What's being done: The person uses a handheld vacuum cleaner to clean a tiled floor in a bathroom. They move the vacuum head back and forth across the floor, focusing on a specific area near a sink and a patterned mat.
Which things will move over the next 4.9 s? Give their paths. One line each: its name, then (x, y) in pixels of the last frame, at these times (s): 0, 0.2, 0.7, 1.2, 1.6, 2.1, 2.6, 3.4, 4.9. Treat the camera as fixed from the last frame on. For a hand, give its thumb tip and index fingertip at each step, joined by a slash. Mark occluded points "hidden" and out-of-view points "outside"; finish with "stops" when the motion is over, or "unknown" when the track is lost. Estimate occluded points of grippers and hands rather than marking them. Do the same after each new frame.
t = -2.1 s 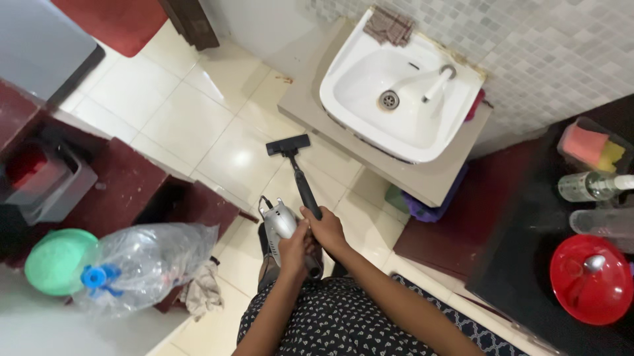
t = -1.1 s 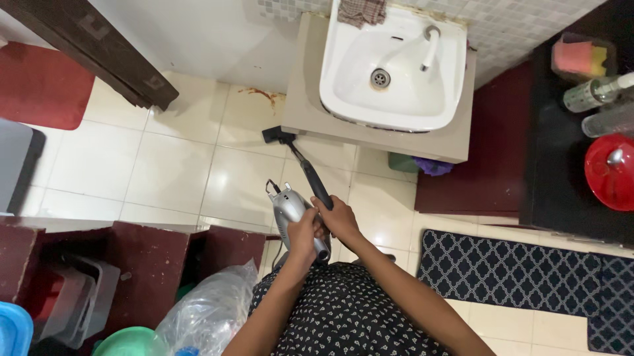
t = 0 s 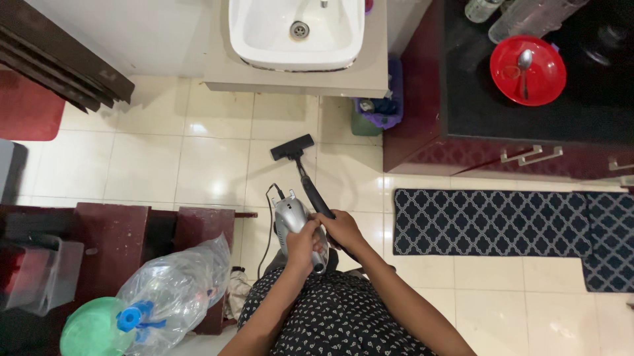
silver handheld vacuum cleaner body: (294, 222) (290, 215) (254, 170) (230, 155) (234, 158) (272, 189) (290, 243) (249, 320) (344, 297)
black vacuum wand with floor nozzle: (307, 184) (303, 177) (267, 138) (247, 125) (254, 127) (286, 152) (306, 192) (270, 253) (363, 260)
left hand: (317, 222)/(316, 226) (312, 215)/(311, 220) (274, 170)/(271, 177) (248, 154)/(244, 165) (254, 155)/(249, 167) (291, 185)/(296, 190) (313, 245)/(317, 239) (269, 310)/(279, 300) (364, 302)/(365, 308)
right hand: (315, 215)/(321, 226) (310, 207)/(318, 220) (274, 163)/(280, 177) (249, 146)/(257, 163) (256, 149)/(266, 163) (293, 176)/(303, 194) (308, 218)/(315, 233) (266, 286)/(274, 300) (367, 293)/(368, 306)

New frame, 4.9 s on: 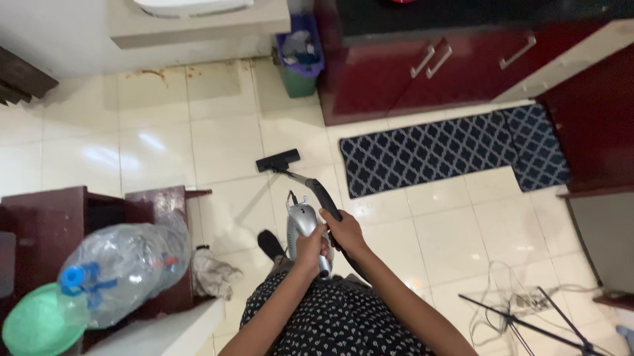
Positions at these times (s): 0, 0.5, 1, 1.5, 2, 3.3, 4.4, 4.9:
silver handheld vacuum cleaner body: (305, 226) (253, 203) (246, 177) (242, 153) (210, 152) (151, 130) (168, 172) (217, 185)
black vacuum wand with floor nozzle: (312, 185) (256, 156) (243, 133) (226, 110) (198, 111) (139, 72) (183, 107) (227, 137)
left hand: (324, 226)/(327, 232) (274, 200)/(276, 207) (268, 171)/(265, 181) (259, 142)/(262, 150) (226, 141)/(231, 150) (160, 114)/(166, 112) (185, 158)/(188, 168) (238, 176)/(243, 178)
right hand: (321, 211)/(327, 226) (265, 188)/(273, 201) (266, 166)/(274, 172) (254, 135)/(263, 139) (227, 134)/(234, 139) (154, 97)/(165, 99) (195, 128)/(210, 144) (242, 157)/(256, 172)

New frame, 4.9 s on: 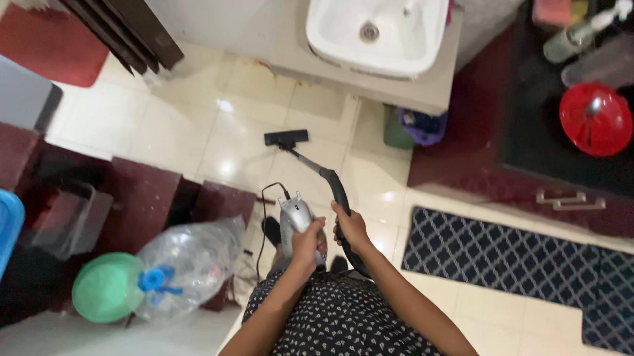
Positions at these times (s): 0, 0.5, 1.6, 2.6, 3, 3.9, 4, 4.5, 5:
silver handheld vacuum cleaner body: (298, 221) (332, 238) (269, 187) (262, 190) (303, 226) (269, 286) (262, 291) (274, 308) (298, 348)
black vacuum wand with floor nozzle: (327, 174) (347, 194) (278, 138) (261, 136) (307, 176) (302, 228) (297, 233) (297, 275) (323, 321)
left hand: (322, 221)/(325, 225) (353, 239)/(354, 252) (291, 183)/(292, 194) (281, 186)/(283, 198) (319, 225)/(322, 238) (292, 285)/(292, 295) (286, 291)/(288, 301) (297, 311)/(291, 325) (320, 352)/outside
right hand: (333, 203)/(337, 221) (353, 224)/(352, 241) (288, 167)/(290, 183) (270, 168)/(284, 180) (315, 210)/(325, 219) (294, 272)/(303, 271) (289, 278)/(299, 277) (296, 320)/(306, 327) outside

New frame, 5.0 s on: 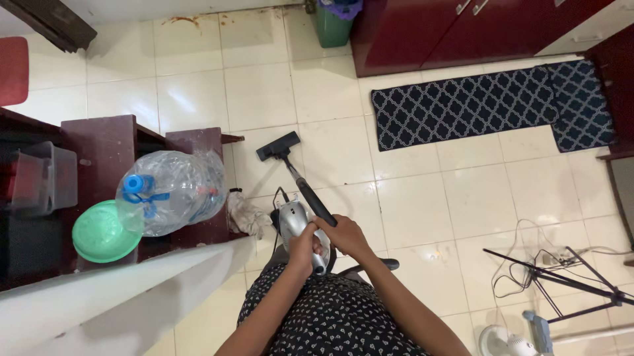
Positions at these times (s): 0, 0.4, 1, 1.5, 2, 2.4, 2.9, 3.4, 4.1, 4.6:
silver handheld vacuum cleaner body: (296, 225) (295, 219) (258, 178) (239, 149) (238, 110) (223, 103) (181, 104) (161, 89) (164, 86) (187, 104)
black vacuum wand with floor nozzle: (302, 185) (298, 176) (254, 137) (236, 97) (217, 64) (194, 58) (151, 52) (138, 29) (147, 21) (182, 56)
left hand: (316, 222)/(315, 234) (313, 219)/(317, 226) (277, 174)/(281, 183) (256, 140)/(264, 143) (255, 98)/(260, 106) (238, 92)/(243, 99) (194, 93)/(202, 100) (167, 71)/(178, 81) (174, 69)/(182, 78) (203, 92)/(209, 98)
right hand: (313, 218)/(326, 235) (311, 209)/(320, 226) (271, 165)/(288, 183) (261, 119)/(284, 133) (243, 78)/(264, 84) (216, 72)/(237, 83) (167, 68)/(185, 84) (155, 45)/(177, 55) (164, 35)/(187, 48) (200, 73)/(224, 90)

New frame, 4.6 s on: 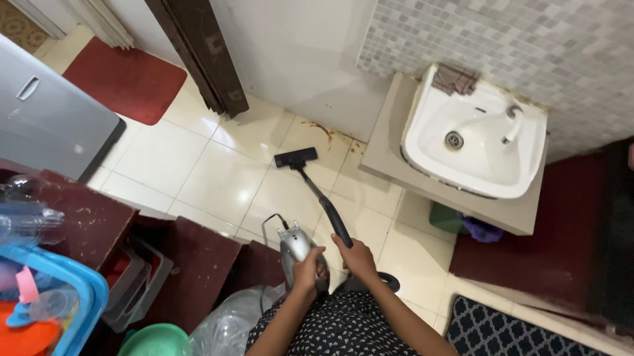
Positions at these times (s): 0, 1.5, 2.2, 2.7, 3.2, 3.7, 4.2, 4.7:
silver handheld vacuum cleaner body: (299, 249) (346, 325) (288, 284) (272, 269) (282, 245) (285, 248) (281, 283) (327, 291)
black vacuum wand with floor nozzle: (324, 202) (376, 284) (330, 228) (315, 190) (331, 145) (336, 149) (353, 193) (381, 247)
left hand: (321, 249)/(323, 256) (366, 328)/(366, 334) (308, 284)/(313, 288) (288, 262)/(295, 267) (298, 236)/(305, 242) (299, 240)/(305, 246) (297, 277)/(301, 284) (350, 297)/(351, 304)
right hand: (331, 234)/(340, 256) (391, 340)/(397, 346) (333, 270)/(339, 279) (304, 218)/(312, 229) (318, 153)/(323, 164) (325, 164)/(329, 175) (359, 234)/(363, 240) (386, 289)/(388, 298)

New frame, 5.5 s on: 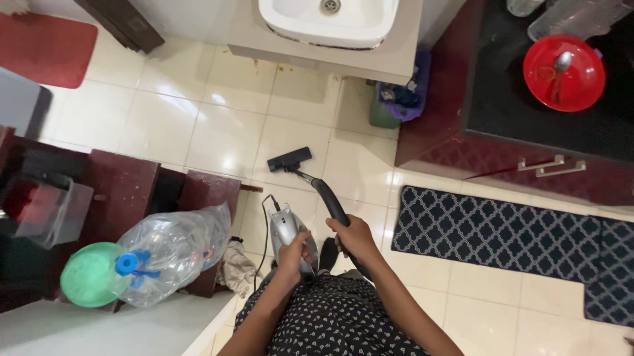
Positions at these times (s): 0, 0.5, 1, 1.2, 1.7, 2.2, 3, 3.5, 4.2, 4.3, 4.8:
silver handheld vacuum cleaner body: (288, 231) (260, 269) (232, 276) (230, 276) (233, 298) (239, 320) (278, 309) (282, 286) (321, 328) (323, 329) (325, 311)
black vacuum wand with floor nozzle: (318, 185) (306, 168) (294, 217) (286, 244) (281, 240) (313, 335) (340, 293) (356, 232) (386, 304) (382, 301) (372, 248)
left hand: (308, 233)/(308, 242) (277, 264)/(279, 272) (252, 273)/(251, 283) (250, 278)/(250, 286) (252, 299)/(252, 306) (252, 320)/(248, 326) (286, 315)/(280, 321) (289, 284)/(283, 293) (328, 325)/(322, 334) (330, 328)/(324, 336) (329, 309)/(324, 317)
right hand: (328, 221)/(334, 231) (311, 200)/(320, 209) (302, 258)/(313, 270) (291, 290)/(302, 306) (278, 278)/(292, 290) outside (328, 342)/(334, 355) (348, 271)/(355, 283) (391, 355)/outside (388, 353)/outside (375, 294)/(385, 297)

